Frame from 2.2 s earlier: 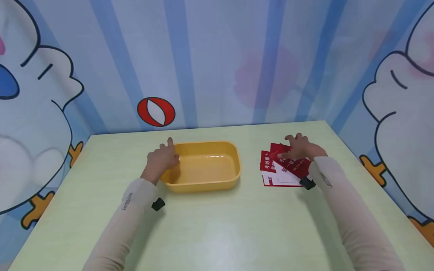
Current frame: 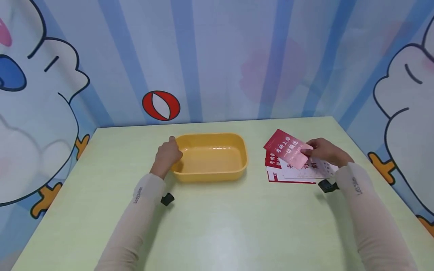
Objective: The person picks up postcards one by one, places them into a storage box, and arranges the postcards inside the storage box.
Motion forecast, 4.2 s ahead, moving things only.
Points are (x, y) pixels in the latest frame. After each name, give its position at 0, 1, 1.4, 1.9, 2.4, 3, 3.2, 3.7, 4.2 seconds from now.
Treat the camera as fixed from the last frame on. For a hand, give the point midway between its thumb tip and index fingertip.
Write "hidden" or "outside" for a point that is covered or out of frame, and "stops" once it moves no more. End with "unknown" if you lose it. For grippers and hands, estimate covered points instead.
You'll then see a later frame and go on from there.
red postcard with white lettering: (288, 148) (279, 136) (277, 137) (276, 133) (271, 129) (261, 128) (256, 127) (246, 125) (230, 125)
right hand: (293, 149) (287, 131) (287, 130) (285, 127) (280, 124) (271, 122) (267, 122) (257, 120) (244, 119)

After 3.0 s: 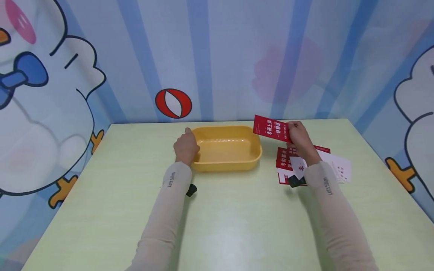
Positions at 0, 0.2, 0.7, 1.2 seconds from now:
red postcard with white lettering: (273, 129) (268, 127) (257, 125) (241, 125)
right hand: (284, 123) (279, 122) (269, 121) (255, 119)

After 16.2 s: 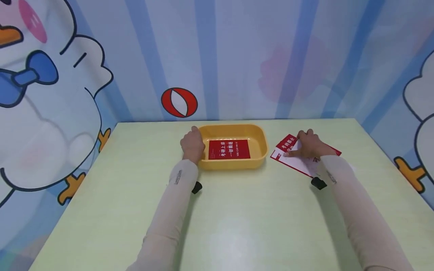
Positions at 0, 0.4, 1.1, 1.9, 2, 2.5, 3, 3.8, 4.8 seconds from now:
pink postcard with large red characters: (309, 160) (307, 158) (306, 155) (304, 147) (304, 147) (303, 144) (295, 138) (273, 131) (246, 126)
pile of red and white postcards: (289, 145) (306, 153) stops
right hand: (285, 147) (285, 145) (294, 134) (301, 127) (301, 127) (300, 127) (299, 126) (284, 121) (260, 122)

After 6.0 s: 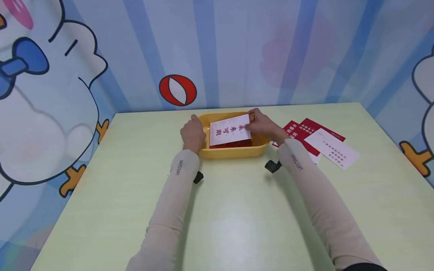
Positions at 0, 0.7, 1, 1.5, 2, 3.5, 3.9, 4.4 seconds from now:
right hand: (243, 122) (241, 124) (241, 125) (242, 127) (242, 129) (241, 131) stops

